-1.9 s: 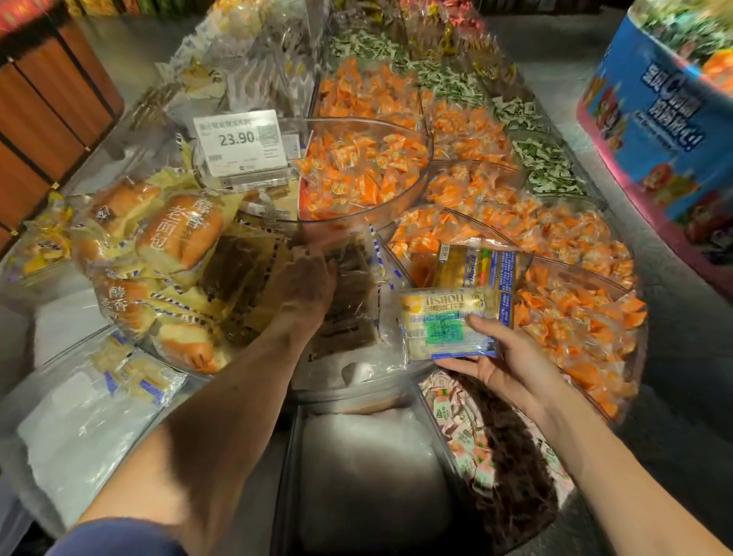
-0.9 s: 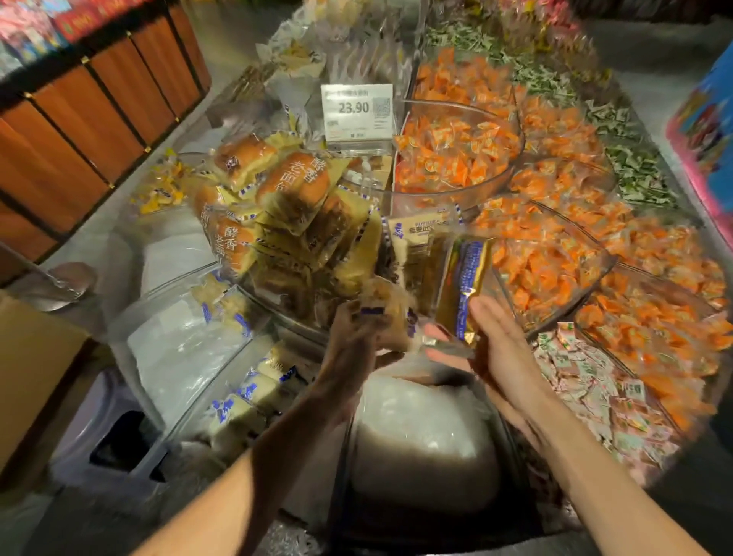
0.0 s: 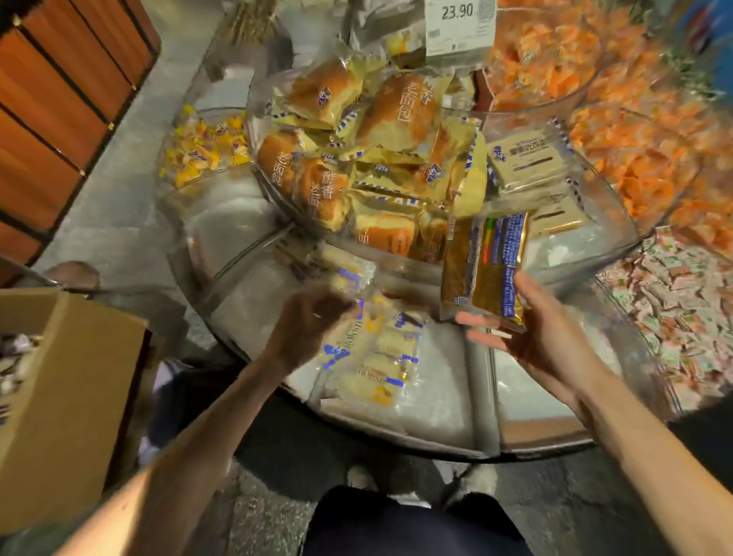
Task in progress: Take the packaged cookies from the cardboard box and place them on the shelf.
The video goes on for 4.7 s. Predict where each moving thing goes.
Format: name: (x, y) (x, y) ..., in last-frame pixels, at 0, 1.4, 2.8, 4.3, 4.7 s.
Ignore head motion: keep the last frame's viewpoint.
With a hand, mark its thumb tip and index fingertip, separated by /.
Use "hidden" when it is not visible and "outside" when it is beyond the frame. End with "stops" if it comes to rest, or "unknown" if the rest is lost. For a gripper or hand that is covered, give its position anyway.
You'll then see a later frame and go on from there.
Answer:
small white Horsh pastry packet: (353, 321) (373, 373) hidden hidden hidden
flat brown toast packet: (486, 269) (450, 334) (545, 203) hidden hidden
left hand: (358, 304)/(350, 314) (430, 313)/(422, 297) (535, 225)/(523, 199) outside (3, 484)/outside
right hand: (512, 274)/(477, 268) (466, 385)/(474, 338) (585, 219)/(570, 192) outside (33, 446)/(33, 448)

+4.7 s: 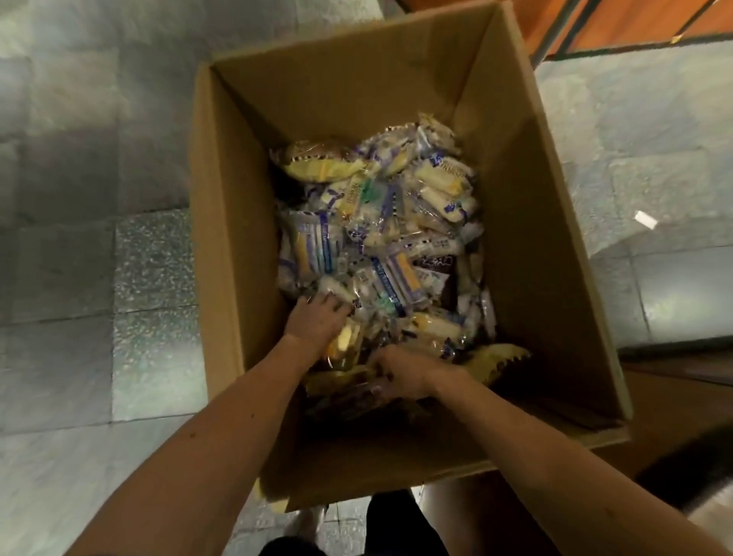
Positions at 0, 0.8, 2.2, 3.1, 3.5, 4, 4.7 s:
bread bun in yellow wrapper: (342, 343) (365, 294) outside hidden hidden outside outside
left hand: (327, 340)/(346, 301) (379, 298)/(334, 253) unknown
right hand: (373, 397)/(367, 370) (424, 361)/(424, 335) unknown

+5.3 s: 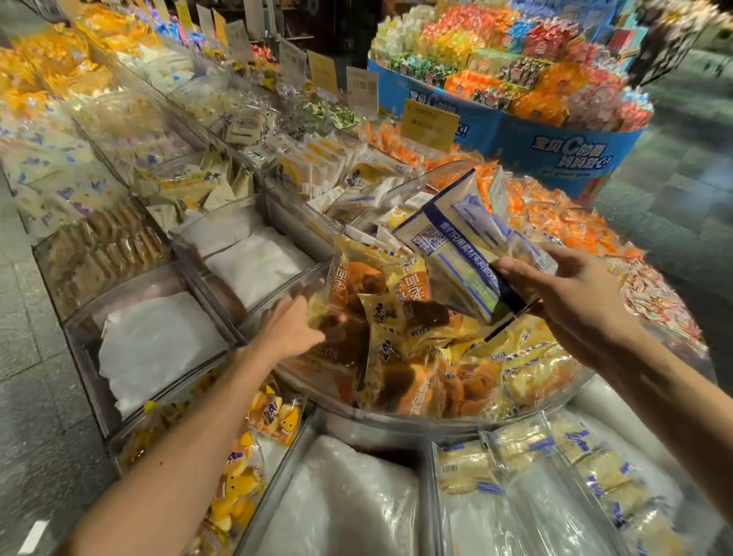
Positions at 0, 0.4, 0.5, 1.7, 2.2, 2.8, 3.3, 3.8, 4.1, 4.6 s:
bread bun in yellow wrapper: (329, 338) (309, 330) (309, 330) (309, 330) (309, 330) hidden hidden hidden hidden hidden
orange toast in blue-edged packet: (470, 254) (486, 261) (506, 272) (707, 378) (732, 345) outside outside (694, 358) (686, 343) (682, 326)
small white Horsh pastry packet: hidden (448, 306) (470, 319) (656, 412) (628, 420) (593, 420) hidden hidden hidden hidden
left hand: (325, 337)/(312, 311) (461, 283)/(431, 288) (471, 301)/(448, 296) (679, 437)/(613, 373) (625, 433)/(621, 397) (593, 414)/(571, 408) (715, 391)/(687, 369) (693, 373)/(642, 358) (685, 348)/(653, 339) (689, 335)/(676, 340)
right hand: (507, 263)/(500, 247) (531, 273)/(502, 266) (552, 285)/(521, 279) outside/(693, 370) outside/(718, 338) outside/(715, 334) outside/(731, 330) (720, 351)/(713, 340) (702, 329)/(682, 321) (685, 311)/(673, 294)

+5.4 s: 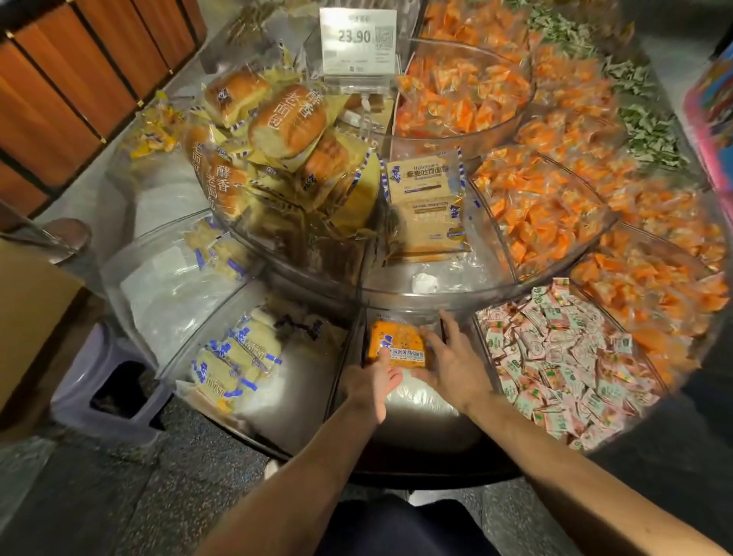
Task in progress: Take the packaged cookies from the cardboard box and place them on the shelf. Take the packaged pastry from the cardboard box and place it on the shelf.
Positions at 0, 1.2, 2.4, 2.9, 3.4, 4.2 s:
left hand: (390, 350)/(394, 358) outside outside outside outside outside
right hand: (409, 372)/(422, 326) outside outside outside outside outside

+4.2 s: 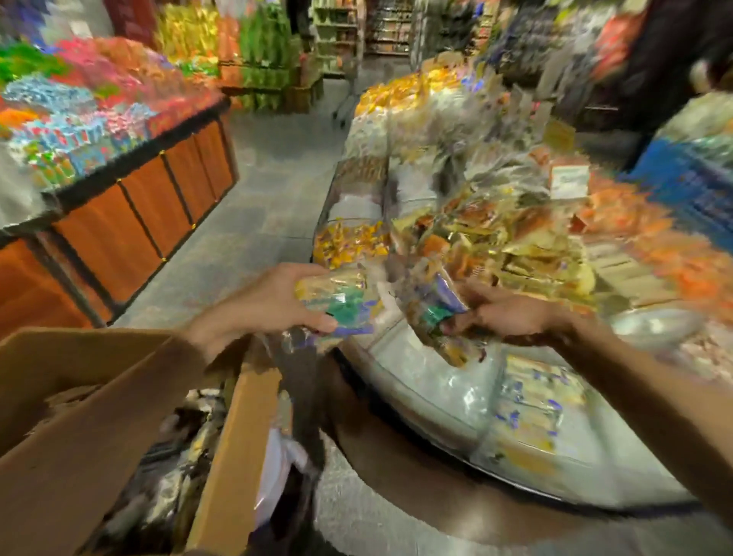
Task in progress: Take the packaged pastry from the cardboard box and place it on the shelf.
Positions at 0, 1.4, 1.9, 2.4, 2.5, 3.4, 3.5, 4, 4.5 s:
small white Horsh pastry packet: (338, 306) (552, 306) (556, 327) (568, 339) (578, 341) (569, 401) (578, 397) (613, 383) hidden
small white Horsh pastry packet: hidden (602, 281) (699, 305) outside outside outside outside (680, 317) (620, 398)
Horsh pastry packet with green label: hidden hidden hidden hidden hidden hidden hidden (716, 347) (724, 366)
left hand: (336, 332)/(334, 286) (576, 327)/(552, 285) (546, 316)/(546, 314) (573, 334)/(560, 323) (578, 337)/(577, 333) (577, 409)/(563, 393) (590, 391)/(579, 382) (621, 337)/(611, 328) (594, 411)/(579, 399)
right hand: (448, 331)/(434, 313) (575, 313)/(565, 314) (678, 342)/(661, 338) (729, 337)/(705, 336) (732, 336)/(706, 337) (719, 355)/(694, 352) (711, 354)/(688, 354) (707, 345)/(686, 341) (716, 360)/(694, 362)

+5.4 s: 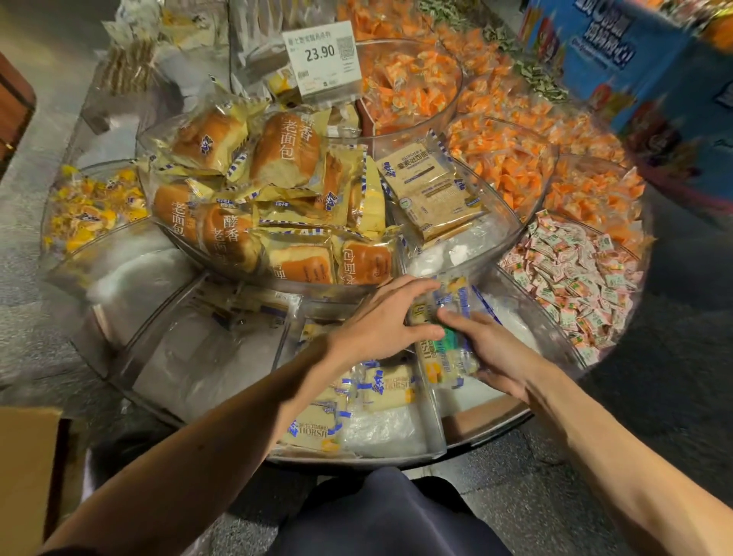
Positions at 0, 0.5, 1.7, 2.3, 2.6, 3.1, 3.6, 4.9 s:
Horsh pastry packet with green label: (439, 346) (402, 376) (385, 428) (385, 428) hidden hidden hidden hidden
small white Horsh pastry packet: (463, 315) (441, 324) (437, 338) (381, 384) (395, 412) (384, 433) hidden hidden
left hand: (444, 329)/(440, 279) (407, 373)/(400, 352) (429, 394)/(434, 324) (392, 359)/(385, 351) (379, 410)/(378, 390) (372, 426)/(366, 410) (182, 340)/(164, 352) outside
right hand: (436, 313)/(422, 312) (435, 320)/(425, 321) (426, 341)/(417, 333) (395, 358)/(394, 341) (419, 403)/(421, 387) (418, 408)/(410, 394) (272, 343)/(273, 345) outside

